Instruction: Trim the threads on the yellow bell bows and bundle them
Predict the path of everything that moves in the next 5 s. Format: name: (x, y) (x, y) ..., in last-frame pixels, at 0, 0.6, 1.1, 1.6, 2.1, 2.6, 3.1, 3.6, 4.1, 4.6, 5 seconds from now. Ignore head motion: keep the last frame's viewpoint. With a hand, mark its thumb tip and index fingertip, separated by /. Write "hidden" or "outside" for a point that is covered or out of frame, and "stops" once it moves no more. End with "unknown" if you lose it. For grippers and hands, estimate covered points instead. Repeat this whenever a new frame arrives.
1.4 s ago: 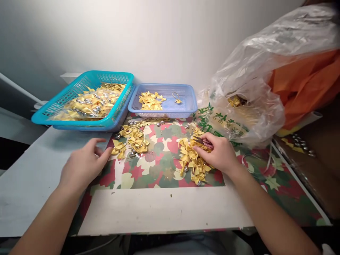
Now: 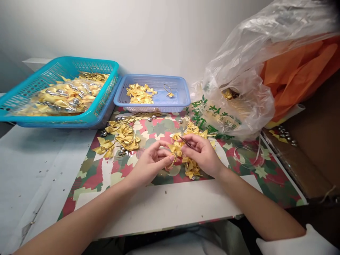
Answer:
dark metal thread snips: (189, 145) (180, 151) (180, 152) (182, 153) (178, 151) (179, 149) (192, 142) (185, 142) (185, 143) (184, 152) (179, 146)
yellow bell bow: (176, 152) (172, 152) (172, 152) (171, 154) (171, 153) (171, 152) (147, 144) hidden hidden hidden hidden
yellow bell bow: hidden hidden hidden hidden hidden hidden hidden (178, 148) (175, 145) (165, 144) (166, 146)
left hand: (177, 156)/(171, 150) (170, 157)/(163, 147) (170, 158)/(166, 149) (171, 159)/(173, 159) (171, 159)/(172, 161) (171, 157)/(171, 159) (148, 145)/(149, 146) (170, 156)/(173, 149) (174, 153)/(180, 138) (163, 146)/(164, 127) (165, 151)/(166, 130)
right hand: (182, 146)/(179, 143) (184, 148)/(184, 156) (185, 149)/(183, 157) (185, 147)/(183, 158) (182, 150)/(182, 158) (184, 146)/(185, 155) (185, 144)/(187, 139) (188, 145)/(179, 135) (181, 145)/(179, 136) (178, 153)/(179, 147) (181, 150)/(180, 149)

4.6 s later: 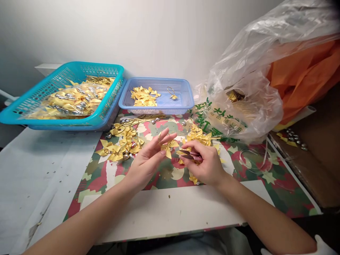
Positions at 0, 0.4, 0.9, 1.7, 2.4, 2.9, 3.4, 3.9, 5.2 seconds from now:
dark metal thread snips: (189, 155) (183, 150) (193, 158) (195, 157) (196, 151) (182, 154) stops
yellow bell bow: (169, 147) (170, 150) (170, 156) (176, 158) (180, 155) (176, 154) stops
left hand: (167, 150)/(168, 130) (169, 155)/(170, 133) (172, 160)/(172, 153) (171, 171)/(168, 160) (174, 158)/(175, 166) (172, 159)/(175, 162) (172, 160)/(176, 162) (174, 160)/(177, 162) (173, 163)/(170, 151)
right hand: (182, 157)/(183, 150) (185, 154)/(184, 153) (179, 162)/(183, 156) (180, 157)/(178, 160) (185, 156)/(186, 151) (181, 158)/(182, 158) (182, 157)/(184, 162) (182, 155)/(186, 165) (183, 158)/(183, 153)

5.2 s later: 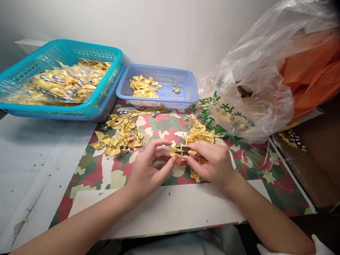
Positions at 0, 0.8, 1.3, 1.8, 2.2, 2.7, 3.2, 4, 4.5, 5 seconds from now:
dark metal thread snips: (184, 151) (183, 153) (214, 136) (199, 142) (197, 144) (206, 139) (206, 138) (219, 152) (232, 136) (224, 134)
yellow bell bow: (178, 152) (178, 152) (104, 125) hidden hidden hidden hidden hidden hidden hidden
tangled bunch of yellow bell bows: (199, 140) (199, 140) (199, 140) (199, 140) (199, 140) (190, 151) (185, 153) (190, 157) (194, 147) (197, 148)
left hand: (175, 160)/(172, 147) (175, 158)/(172, 148) (105, 127)/(107, 114) (183, 165)/(193, 157) (175, 158)/(178, 161) (165, 141)/(164, 143) (158, 133)/(155, 142) (174, 156)/(177, 152) (187, 136)/(185, 140) (200, 131)/(181, 140)
right hand: (186, 155)/(186, 150) (185, 155)/(187, 157) (201, 141)/(214, 141) (200, 148)/(204, 149) (200, 147)/(203, 149) (194, 146)/(194, 142) (198, 142)/(198, 143) (204, 146)/(216, 154) (216, 133)/(225, 144) (208, 133)/(220, 144)

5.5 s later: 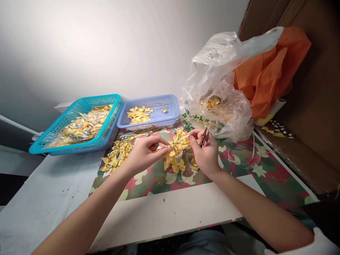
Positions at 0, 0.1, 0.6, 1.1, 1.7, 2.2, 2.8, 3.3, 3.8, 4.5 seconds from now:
dark metal thread snips: (205, 137) (202, 139) (187, 146) (186, 147) (183, 152) (189, 149) (179, 149) (177, 153) (183, 152) (185, 150)
tangled bunch of yellow bell bows: (177, 149) (176, 152) (173, 160) (171, 160) (171, 163) (171, 156) (170, 158) (169, 160) (169, 162) (171, 163)
left hand: (170, 149)/(166, 151) (170, 149)/(168, 151) (169, 151)/(168, 154) (165, 149)/(164, 148) (170, 148)/(168, 156) (164, 141)/(163, 149) (165, 143)/(164, 149) (163, 146)/(163, 144) (166, 152)/(167, 153) (167, 152)/(168, 155)
right hand: (191, 136)/(200, 145) (189, 138)/(198, 146) (179, 150)/(184, 152) (180, 152)/(185, 155) (175, 154)/(179, 155) (182, 148)/(183, 151) (176, 149)/(175, 152) (174, 151)/(174, 154) (173, 152)/(178, 155) (173, 153)/(183, 155)

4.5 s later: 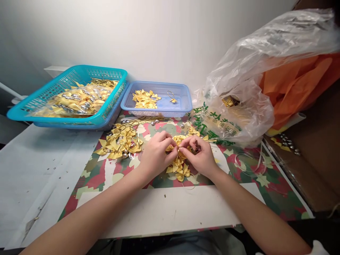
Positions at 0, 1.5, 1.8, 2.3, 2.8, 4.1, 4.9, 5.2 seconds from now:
dark metal thread snips: (197, 147) (194, 152) (193, 152) (200, 146) (196, 149) (192, 158) (191, 164) (191, 164)
tangled bunch of yellow bell bows: (179, 159) (179, 160) (179, 160) (179, 151) (181, 156) stops
left hand: (175, 146)/(175, 149) (175, 148)/(174, 152) (174, 149)/(172, 154) (170, 145)/(169, 150) (178, 147)/(173, 151) (180, 151)/(173, 147) (180, 155)/(175, 150) (180, 155)/(175, 150)
right hand: (181, 148)/(193, 152) (183, 150)/(188, 155) (183, 149)/(188, 155) (190, 142)/(196, 149) (188, 145)/(195, 152) (187, 154)/(188, 159) stops

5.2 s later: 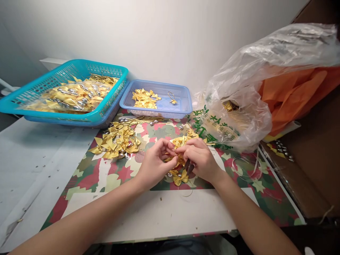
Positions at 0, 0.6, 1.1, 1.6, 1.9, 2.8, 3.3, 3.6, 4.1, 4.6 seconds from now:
dark metal thread snips: (190, 167) (198, 153) (203, 149) (228, 134) (215, 140) (194, 159) (192, 169) (193, 170) (194, 169) (175, 165)
tangled bunch of yellow bell bows: (179, 160) (179, 158) (174, 163) (183, 153) (182, 160) (185, 142) stops
yellow bell bow: hidden hidden (183, 156) (204, 138) (190, 149) (169, 161) (168, 164) stops
left hand: (179, 157)/(174, 152) (177, 156)/(173, 152) (170, 145)/(171, 147) (182, 160)/(181, 147) (181, 155)/(179, 159) (162, 158)/(165, 139) (165, 166)/(158, 166) (160, 159)/(161, 162) (169, 166)/(164, 162) (166, 162)/(165, 156)
right hand: (184, 155)/(184, 164) (188, 150)/(195, 158) (187, 152)/(202, 155) (205, 135)/(217, 139) (196, 143)/(207, 148) (172, 167)/(188, 164) (178, 165)/(187, 173) (179, 166)/(190, 176) (179, 166)/(192, 173) (176, 169)/(179, 169)

